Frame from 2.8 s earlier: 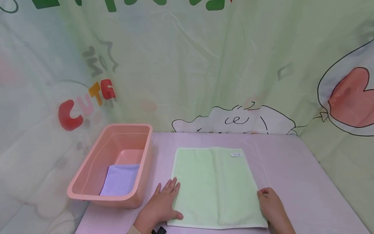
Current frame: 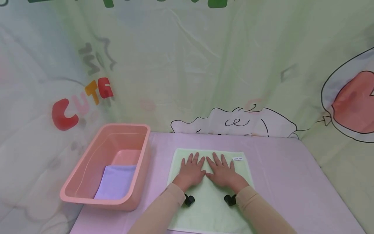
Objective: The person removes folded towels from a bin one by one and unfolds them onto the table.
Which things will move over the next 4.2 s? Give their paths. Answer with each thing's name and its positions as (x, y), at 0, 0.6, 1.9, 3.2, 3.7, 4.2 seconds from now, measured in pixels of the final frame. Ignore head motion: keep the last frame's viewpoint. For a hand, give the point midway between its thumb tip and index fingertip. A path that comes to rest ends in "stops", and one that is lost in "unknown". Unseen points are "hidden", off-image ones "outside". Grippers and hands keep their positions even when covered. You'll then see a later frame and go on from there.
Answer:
left hand: (213, 163) (213, 162) (204, 157) (216, 198) unknown
right hand: (215, 165) (221, 163) (234, 160) (219, 200) (224, 203) (228, 207)

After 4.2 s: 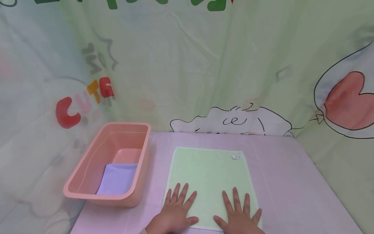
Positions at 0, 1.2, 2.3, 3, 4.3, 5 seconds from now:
light green towel: (211, 185) (211, 185) (211, 185) (211, 185) (212, 185) (224, 187)
left hand: (207, 205) (200, 208) (215, 155) (216, 150) (208, 152) (218, 154)

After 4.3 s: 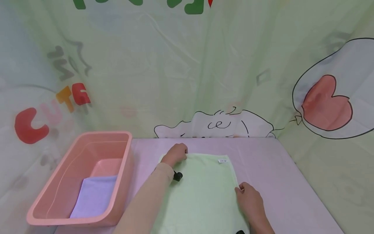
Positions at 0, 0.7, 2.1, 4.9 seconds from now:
light green towel: (198, 192) (211, 193) (236, 194) (272, 192)
left hand: (194, 157) (204, 159) (202, 158) (246, 199)
right hand: (246, 188) (261, 191) (284, 193) unknown

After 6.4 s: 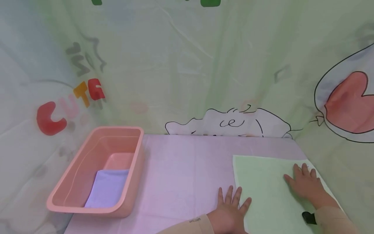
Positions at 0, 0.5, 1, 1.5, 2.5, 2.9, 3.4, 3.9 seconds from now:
left hand: (262, 218) (261, 218) (261, 218) (262, 212) (228, 159) (205, 154) (175, 156) (149, 165)
right hand: (299, 169) (299, 168) (299, 168) (299, 168) (292, 156) (282, 148) (265, 140) (244, 138)

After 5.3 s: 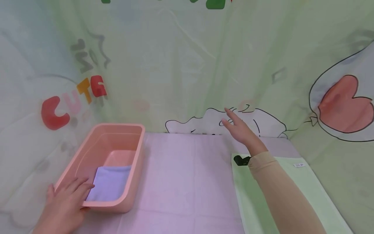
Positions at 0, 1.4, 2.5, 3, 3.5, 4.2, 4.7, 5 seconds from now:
pink plastic bin: (106, 167) (124, 165) (149, 167) (154, 168) stops
folded lavender towel: (109, 184) (109, 184) (109, 184) (109, 184) (109, 184) (109, 184) (151, 176) (153, 177)
left hand: (102, 195) (112, 198) (138, 199) (142, 201) stops
right hand: (231, 113) (190, 114) (162, 124) (152, 135) (153, 147) (162, 161) (159, 168) (158, 170)

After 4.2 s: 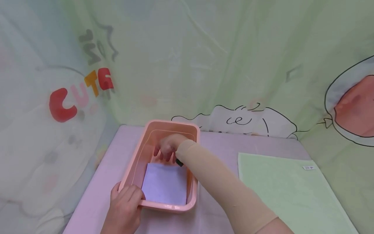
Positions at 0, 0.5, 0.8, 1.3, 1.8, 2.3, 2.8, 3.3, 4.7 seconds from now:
pink plastic bin: (163, 166) (163, 166) (163, 166) (163, 166) (164, 166) (164, 166) (164, 167) (163, 167) (142, 169)
folded lavender towel: (165, 185) (165, 184) (165, 184) (165, 184) (167, 182) (167, 175) (169, 166) (170, 165) (176, 144)
left hand: (150, 199) (150, 199) (150, 199) (150, 199) (151, 199) (150, 198) (151, 197) (152, 197) (131, 199)
right hand: (167, 158) (165, 165) (164, 167) (162, 166) (160, 162) (160, 156) (166, 147) (166, 142) (173, 112)

